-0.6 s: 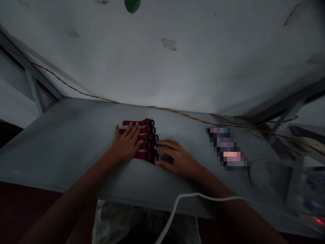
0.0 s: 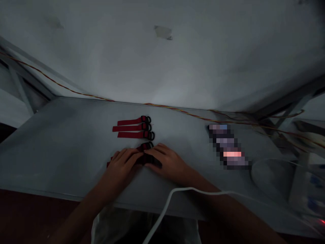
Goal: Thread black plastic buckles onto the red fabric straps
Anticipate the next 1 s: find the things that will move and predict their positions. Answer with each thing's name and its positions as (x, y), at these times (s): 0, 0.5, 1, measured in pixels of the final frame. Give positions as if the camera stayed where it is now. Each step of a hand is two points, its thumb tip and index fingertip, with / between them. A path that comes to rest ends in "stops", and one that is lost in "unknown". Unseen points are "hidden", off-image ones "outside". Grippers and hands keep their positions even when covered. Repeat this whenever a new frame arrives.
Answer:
red strap with black buckle: (138, 160) (141, 157) (155, 149)
red strap with black buckle: (134, 151) (135, 145) (132, 138)
left hand: (138, 162)/(143, 155) (138, 159)/(142, 151) (149, 149)/(154, 143)
right hand: (146, 165)/(143, 153) (145, 164)/(143, 152) (160, 150)/(157, 140)

